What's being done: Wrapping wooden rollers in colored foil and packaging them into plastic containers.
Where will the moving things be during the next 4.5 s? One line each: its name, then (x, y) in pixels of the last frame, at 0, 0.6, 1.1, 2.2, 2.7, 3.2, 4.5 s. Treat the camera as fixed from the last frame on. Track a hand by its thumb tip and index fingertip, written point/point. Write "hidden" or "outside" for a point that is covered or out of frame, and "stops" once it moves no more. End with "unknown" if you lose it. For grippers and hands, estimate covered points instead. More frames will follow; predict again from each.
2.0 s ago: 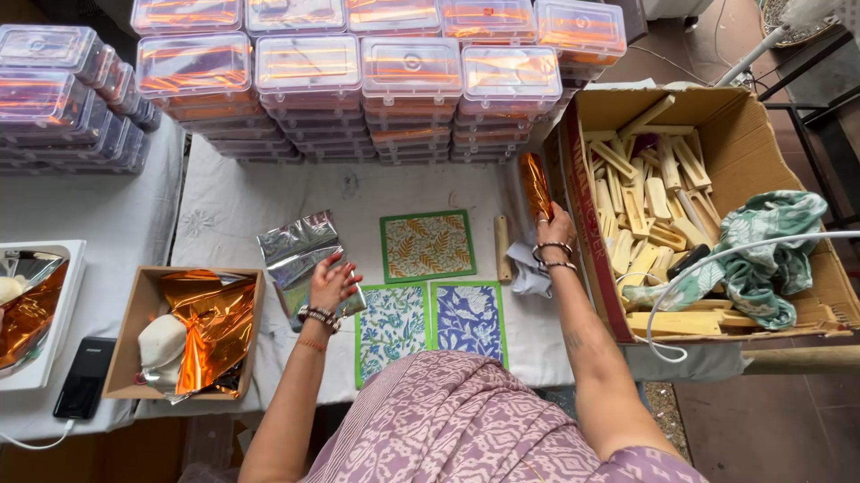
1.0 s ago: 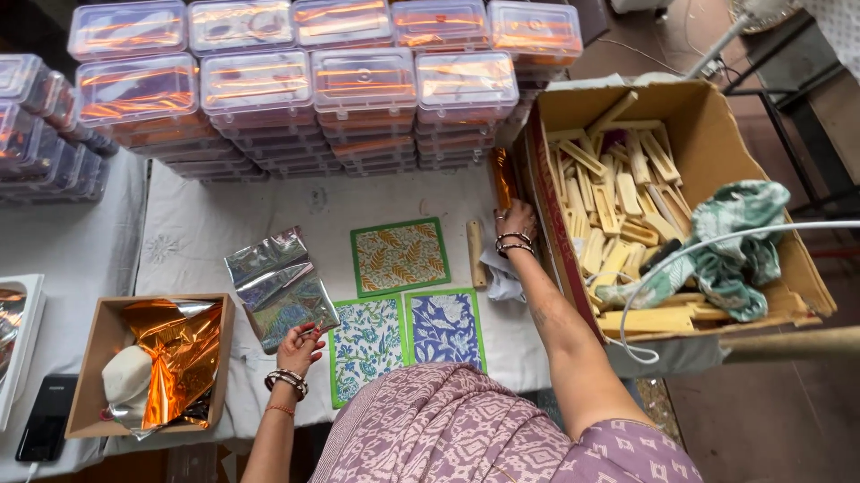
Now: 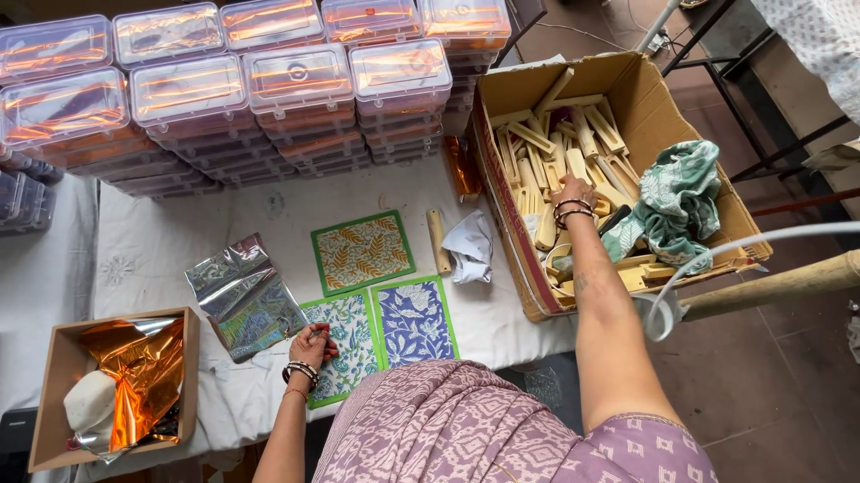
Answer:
right hand: (549, 191)/(562, 181) (582, 162)/(582, 160) (553, 175)/(568, 163) (566, 161)/(579, 153) (552, 206)/(572, 207) (584, 181)/(583, 177) (526, 158)/(532, 140)

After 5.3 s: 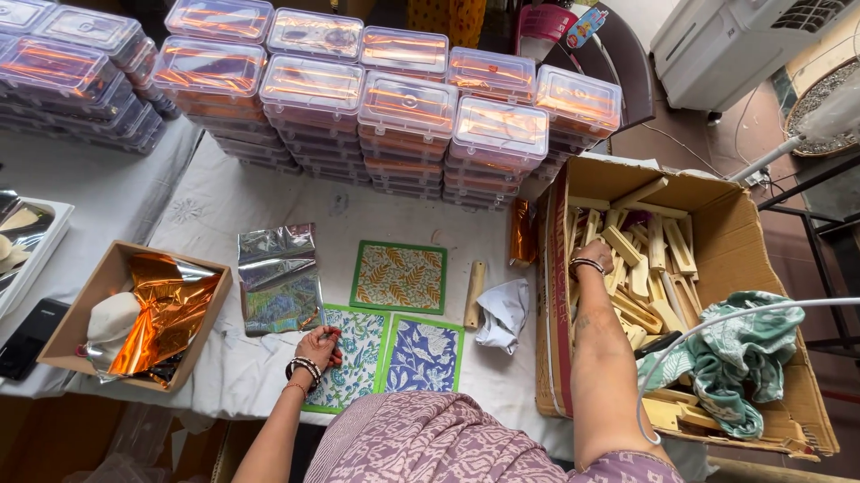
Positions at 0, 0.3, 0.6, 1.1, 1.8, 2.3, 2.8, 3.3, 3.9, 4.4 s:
silver and orange foil sheet: (279, 279) (279, 279) (279, 279) (279, 279) (279, 279) (279, 279) (279, 279) (275, 258) (384, 286) (379, 286)
two-piece wooden roller: hidden hidden (655, 211) (380, 286) (339, 273) (349, 300) (363, 320) (418, 315) (427, 309) (416, 320)
left hand: (338, 332)/(341, 335) (336, 334)/(339, 336) (344, 333)/(345, 333) (352, 283)/(361, 264) (345, 284)/(348, 266) (356, 311)/(360, 289) (333, 331)/(331, 303) (297, 283)/(294, 282) (380, 328)/(382, 318) (370, 329)/(382, 304)
right hand: (583, 248)/(591, 250) (608, 238)/(609, 248) (645, 211)/(645, 216) (389, 309)/(393, 302) (335, 286)/(342, 264) (352, 318)/(352, 292) (359, 325)/(365, 313) (417, 310)/(423, 309) (423, 306)/(434, 303) (411, 316)/(420, 313)

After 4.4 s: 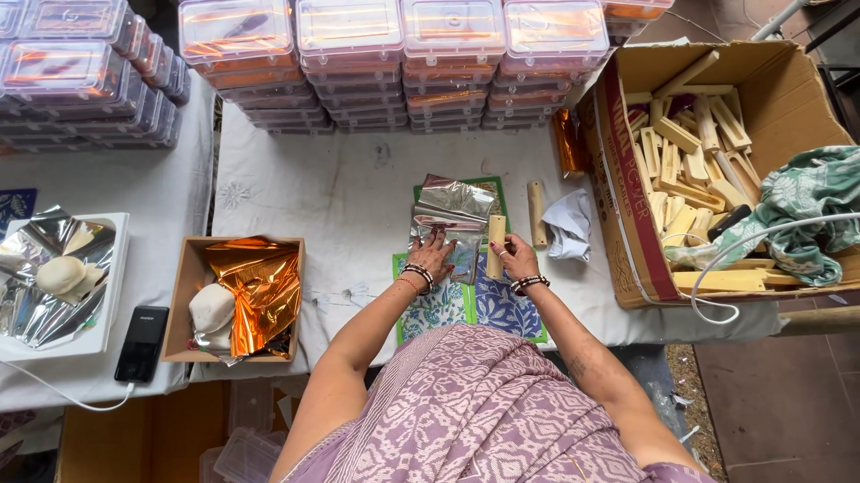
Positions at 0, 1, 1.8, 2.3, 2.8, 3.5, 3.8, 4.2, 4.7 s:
two-piece wooden roller: (496, 247) (443, 254) (454, 256) hidden hidden hidden hidden hidden hidden
left hand: (452, 266)/(456, 239) (437, 271)/(438, 262) (442, 258)/(442, 251) (439, 247)/(440, 240) (447, 253)/(452, 242) (442, 241)/(447, 236) (440, 243)/(446, 230) (442, 241)/(444, 228) (440, 234)/(442, 224)
right hand: (492, 243)/(497, 239) (452, 265)/(455, 247) (458, 276)/(458, 246) (467, 250)/(468, 244) (468, 243)/(469, 238) (472, 248)/(464, 235) (475, 240)/(466, 232) (466, 242)/(461, 223) (475, 233)/(460, 220)

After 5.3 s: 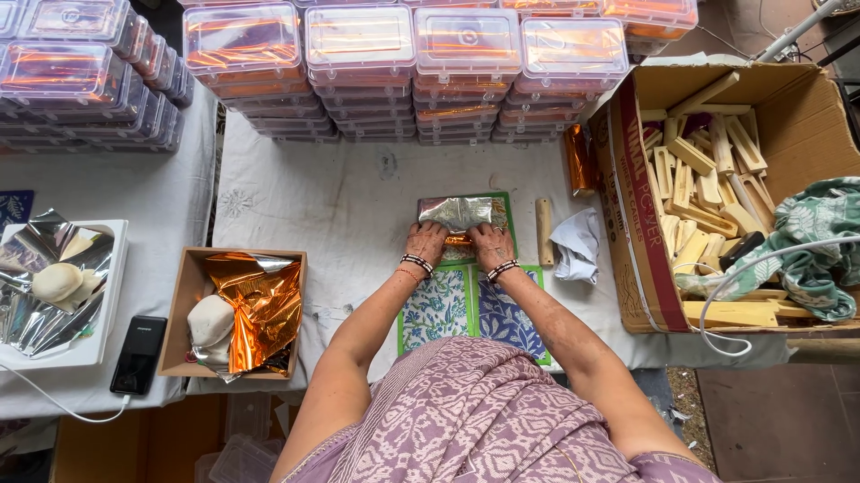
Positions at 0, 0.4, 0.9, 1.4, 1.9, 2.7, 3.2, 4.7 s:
silver and orange foil sheet: (456, 221) (455, 225) (457, 221) (458, 219) (458, 214) (482, 194) (476, 207) (485, 273)
left hand: (444, 248)/(446, 234) (439, 246)/(443, 234) (437, 229)/(442, 223) (436, 223)/(445, 215) (440, 224)/(439, 194) (473, 189)/(474, 175) (464, 199)/(465, 181) (223, 315)/(235, 312)
right hand: (478, 244)/(470, 233) (474, 239)/(472, 226) (469, 236)/(471, 221) (480, 226)/(471, 210) (476, 223)/(472, 208) (503, 207)/(490, 195) (501, 231)/(494, 208) (505, 281)/(499, 271)

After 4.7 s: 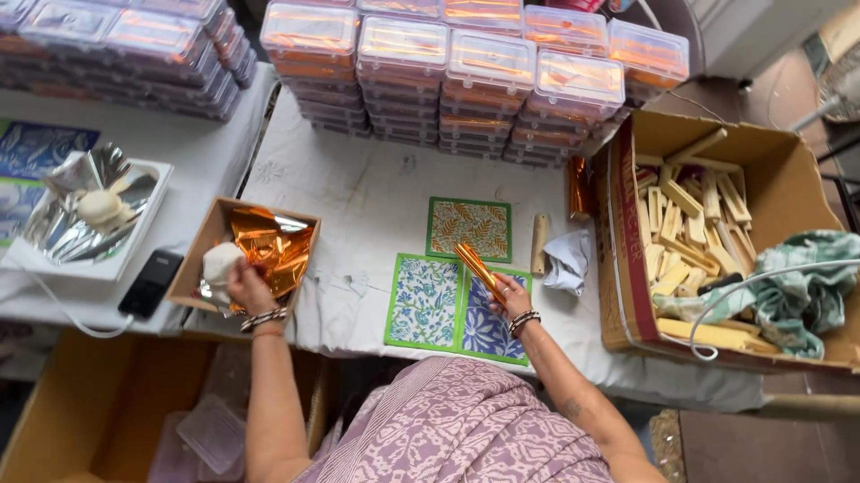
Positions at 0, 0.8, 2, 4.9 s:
silver and orange foil sheet: (481, 271) (475, 289) (474, 284) (473, 275)
left hand: (237, 256)/(248, 256) (391, 434)/(391, 446) (294, 398)/(295, 399) unknown

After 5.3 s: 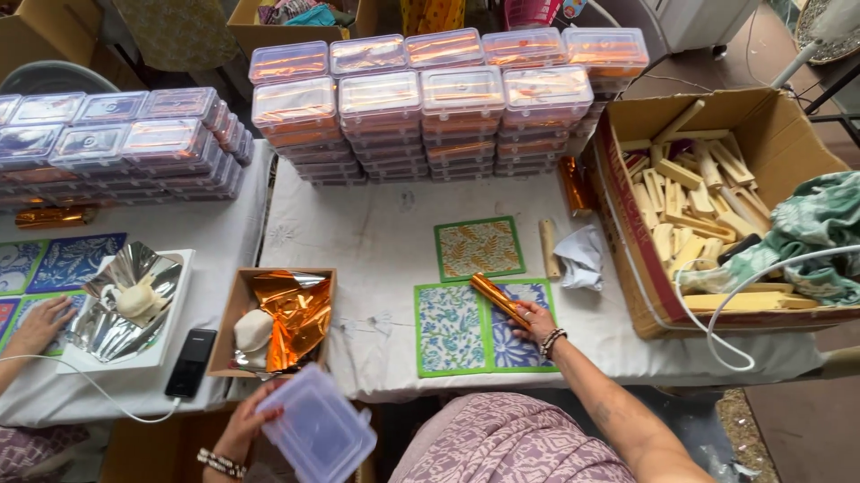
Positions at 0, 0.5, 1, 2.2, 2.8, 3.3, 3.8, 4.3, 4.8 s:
silver and orange foil sheet: (501, 302) (538, 258) (556, 245) (514, 266) (505, 273) (520, 261) (518, 250) (518, 246) (518, 254)
clear plastic lidded container: (316, 427) (483, 260) (493, 266) (475, 277) (477, 278) (477, 268) (475, 272) (478, 275) (481, 265)
left hand: (282, 408)/(288, 385) (459, 284)/(433, 261) (477, 292)/(445, 273) (458, 290)/(446, 281) (461, 291)/(440, 254) (459, 279)/(439, 262) (464, 293)/(440, 263) (461, 295)/(450, 265) (445, 256)/(446, 265)
right hand: (518, 306)/(513, 301) (555, 272)/(548, 264) (571, 259)/(566, 251) (526, 278)/(523, 270) (519, 286)/(515, 279) (533, 274)/(532, 267) (532, 264)/(528, 256) (534, 260)/(529, 251) (536, 268)/(533, 256)

